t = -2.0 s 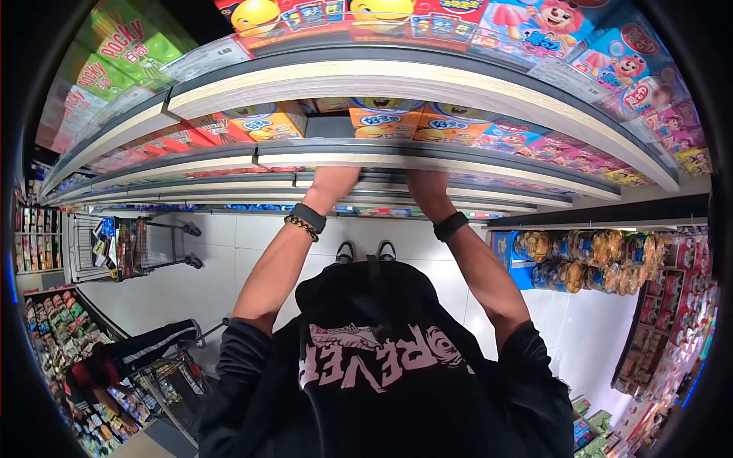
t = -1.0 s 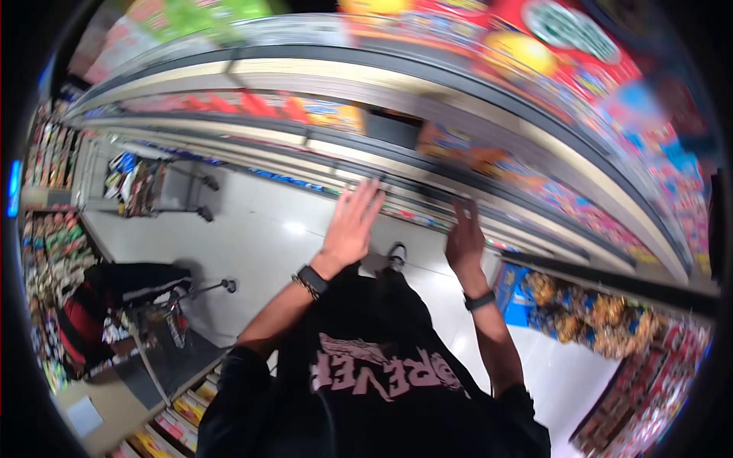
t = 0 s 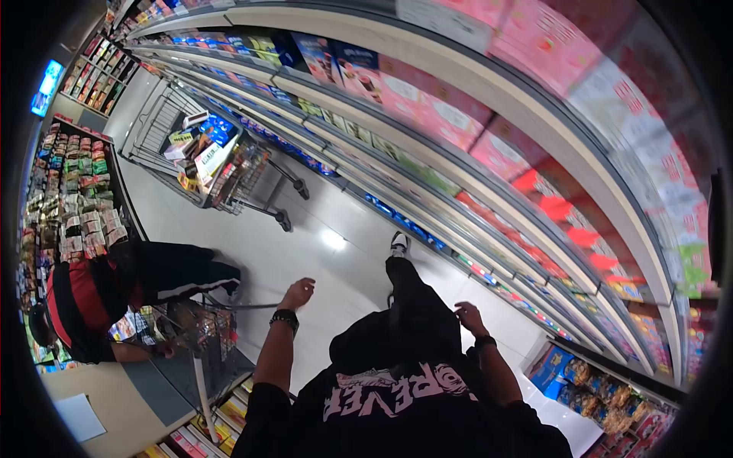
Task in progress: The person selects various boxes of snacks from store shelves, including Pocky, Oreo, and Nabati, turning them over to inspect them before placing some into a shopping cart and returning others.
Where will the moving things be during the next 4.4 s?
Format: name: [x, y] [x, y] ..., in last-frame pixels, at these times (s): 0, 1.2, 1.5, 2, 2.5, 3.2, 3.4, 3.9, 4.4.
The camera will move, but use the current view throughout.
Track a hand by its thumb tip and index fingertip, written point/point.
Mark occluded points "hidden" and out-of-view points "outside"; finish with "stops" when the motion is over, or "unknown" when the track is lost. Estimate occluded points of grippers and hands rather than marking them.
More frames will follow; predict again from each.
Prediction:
metal shopping cart: [200, 155] [182, 146] [183, 147] [183, 137] stops
brown and white Vinai biscuit box: [196, 119] [196, 119] [196, 119] [199, 123] [199, 127] [202, 160] [193, 128] stops
blue and pink Oreo box: hidden [194, 124] [194, 124] [194, 124] [194, 124] [194, 124] [194, 124] [217, 138] [193, 128]
left hand: [310, 289]/[313, 283] [218, 195]/[225, 185] [217, 194]/[225, 190] [197, 120]/[193, 125] [202, 133]/[200, 134] [191, 167]/[193, 164] [196, 130]/[197, 123] [223, 147]/[231, 126] [201, 142]/[215, 126]
right hand: [457, 312]/[454, 305] [335, 250]/[334, 249] [316, 219]/[324, 219] [308, 259]/[316, 257] [307, 254]/[313, 251] [309, 269]/[312, 262] [308, 269]/[315, 265] [296, 293]/[301, 288] [229, 152]/[241, 141]

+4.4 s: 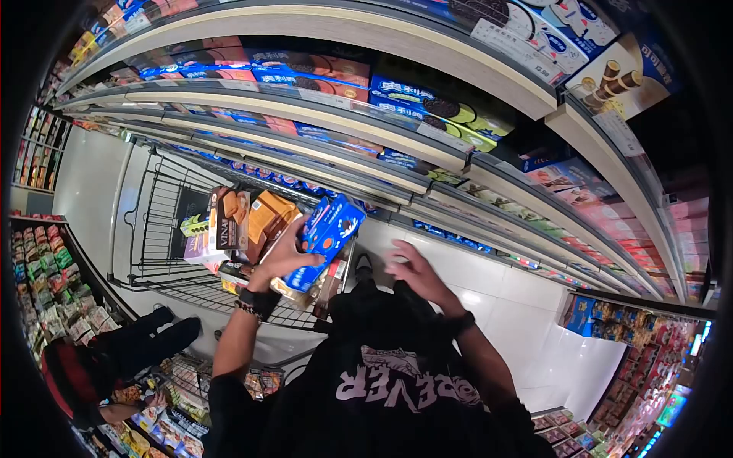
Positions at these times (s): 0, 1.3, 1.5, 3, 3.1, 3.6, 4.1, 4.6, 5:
blue and brown Oreo box: [336, 232] [412, 249] [403, 257] [414, 327] [419, 329] [440, 123] [362, 76] [366, 89] [352, 66]
blue and pink Oreo box: [312, 246] [386, 289] [380, 276] [385, 298] [392, 296] [337, 257] [311, 254] [301, 270] [291, 269]
left hand: [322, 260]/[311, 219] [390, 266]/[388, 244] [383, 259]/[385, 242] [387, 337]/[409, 293] [396, 329]/[410, 291] [343, 248]/[349, 247] [317, 250]/[326, 245] [311, 266]/[320, 260] [298, 261]/[306, 255]
right hand: [393, 266]/[392, 243] [409, 286]/[440, 233] [401, 293]/[430, 236] [463, 319]/[442, 284] [469, 317]/[447, 291] [490, 171]/[512, 130] [410, 114]/[446, 81] [389, 61]/[403, 52] [376, 50]/[386, 44]

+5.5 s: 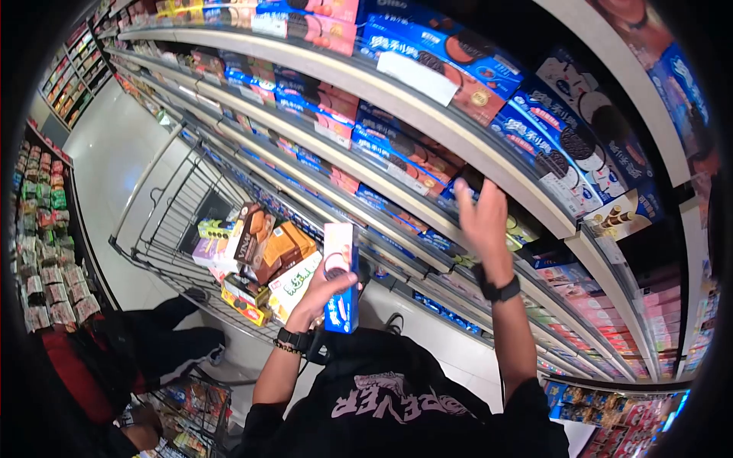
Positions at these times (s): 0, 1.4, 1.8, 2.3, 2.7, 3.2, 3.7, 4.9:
metal shopping cart: [229, 243] [243, 244] [241, 243] [242, 252] stops
blue and pink Oreo box: [340, 278] outside outside outside outside hidden hidden hidden
blue and green Oreo box: [215, 229] [215, 229] [215, 229] [215, 229] [217, 228] [200, 224] [455, 261] [498, 205]
left hand: [352, 275]/[350, 264] [318, 355]/[318, 344] [320, 355]/[319, 350] [261, 298]/[266, 294] [214, 241]/[205, 228] [208, 228]/[194, 221] [460, 261]/[442, 248] [330, 349]/[329, 338]
right hand: [464, 182]/[478, 161] outside outside [315, 69]/[308, 25] [454, 374]/[457, 368] [450, 378]/[452, 371] [468, 302]/[498, 278] [533, 231]/[531, 227]

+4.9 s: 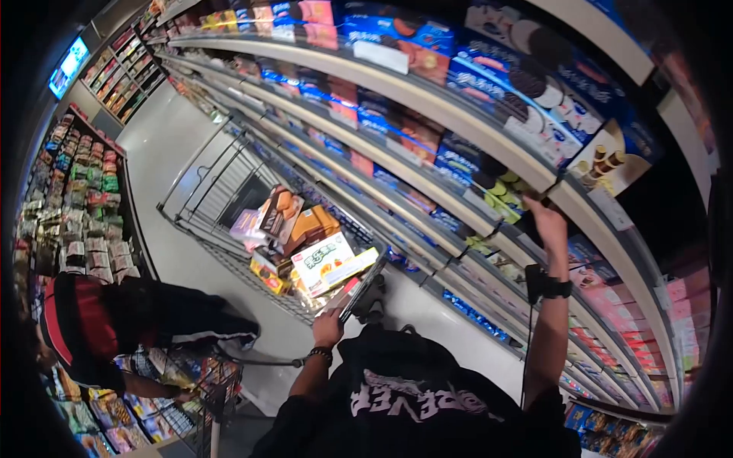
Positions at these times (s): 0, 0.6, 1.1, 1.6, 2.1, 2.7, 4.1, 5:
metal shopping cart: [275, 229] [266, 226] [258, 213] [242, 194] [238, 177] [234, 174] [234, 174] [215, 154]
yellow Nabati box: [344, 271] [344, 271] [344, 271] [344, 271] [344, 271] [279, 197] [284, 197] [278, 148]
left hand: [338, 322]/[340, 311] [317, 308]/[318, 301] [301, 292]/[300, 283] [284, 265]/[283, 255] [271, 252]/[267, 236] [262, 220]/[257, 214] [258, 183]/[265, 182] [239, 208]/[243, 201]
right hand: [526, 198]/[530, 198] [493, 305]/[508, 278] [448, 369]/[453, 357] [424, 331]/[423, 325] [433, 331]/[432, 330] [419, 295]/[421, 296] [288, 189]/[293, 186] [269, 138]/[282, 129]

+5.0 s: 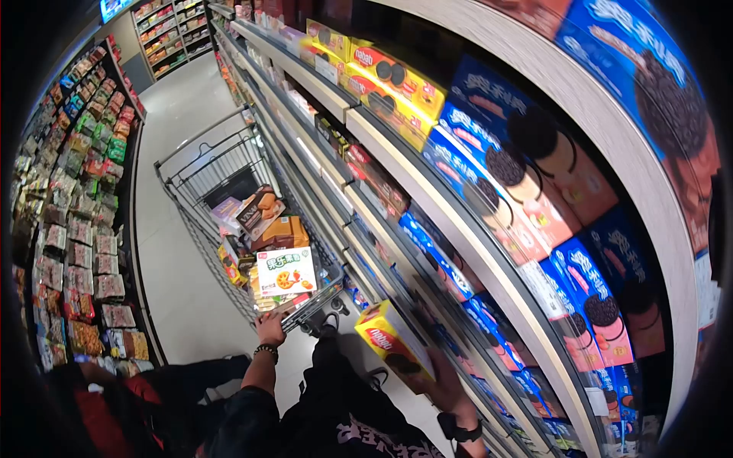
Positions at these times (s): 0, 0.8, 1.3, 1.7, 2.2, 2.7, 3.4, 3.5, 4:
metal shopping cart: [250, 229] [228, 176] [236, 170] [239, 174] [235, 176] [239, 181] [235, 193] [232, 192] [233, 184]
yellow Nabati box: [395, 347] [417, 66] [424, 68] [436, 70] [428, 63] [424, 52] stops
brown and red Nabati box: [292, 305] [292, 305] [292, 305] [292, 305] [292, 305] [292, 305] [292, 305] [292, 305] [278, 276]
left hand: [281, 328]/[286, 317] [251, 279]/[261, 262] [252, 274]/[262, 257] [254, 275]/[263, 257] [254, 276]/[264, 258] [255, 277]/[264, 261] [257, 286]/[264, 276] [261, 280]/[265, 275] [251, 261]/[257, 258]
right hand: [415, 379]/[426, 354] [384, 66]/[401, 30] [412, 52]/[426, 45] [447, 75]/[457, 63] [455, 71]/[464, 52] [397, 109]/[409, 53] [390, 379]/[395, 373] [393, 374]/[396, 369] [344, 339]/[351, 332]

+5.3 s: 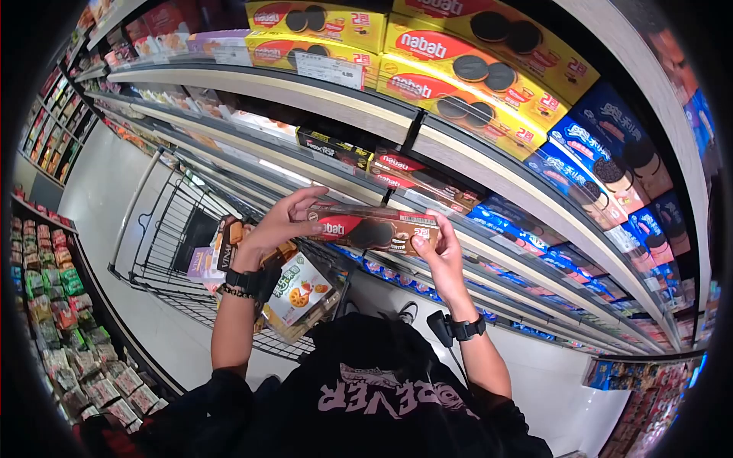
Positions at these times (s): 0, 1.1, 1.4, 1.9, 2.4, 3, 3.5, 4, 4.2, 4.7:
brown and red Nabati box: [373, 230] [419, 169] [431, 160] stops
yellow Nabati box with red logo: [232, 310] [232, 310] [232, 310] [232, 310] [246, 319] [284, 331] [290, 333] [320, 322] [324, 323] [307, 300]
left hand: [324, 236]/[332, 194] [365, 138]/[365, 122] [390, 150]/[390, 126] [205, 263]/[199, 253] [232, 298]/[228, 294] [271, 324]/[256, 309] [282, 332]/[272, 324] [322, 340]/[321, 327] [323, 342]/[320, 314] [305, 294]/[308, 290]
right hand: [414, 238]/[427, 211] [470, 308]/[471, 294] [467, 309]/[466, 296] [446, 345]/[444, 332] [456, 365]/[456, 353] [437, 362]/[439, 351] [431, 350]/[433, 340] [436, 340]/[437, 329] [443, 349]/[444, 338] [403, 324]/[401, 304]

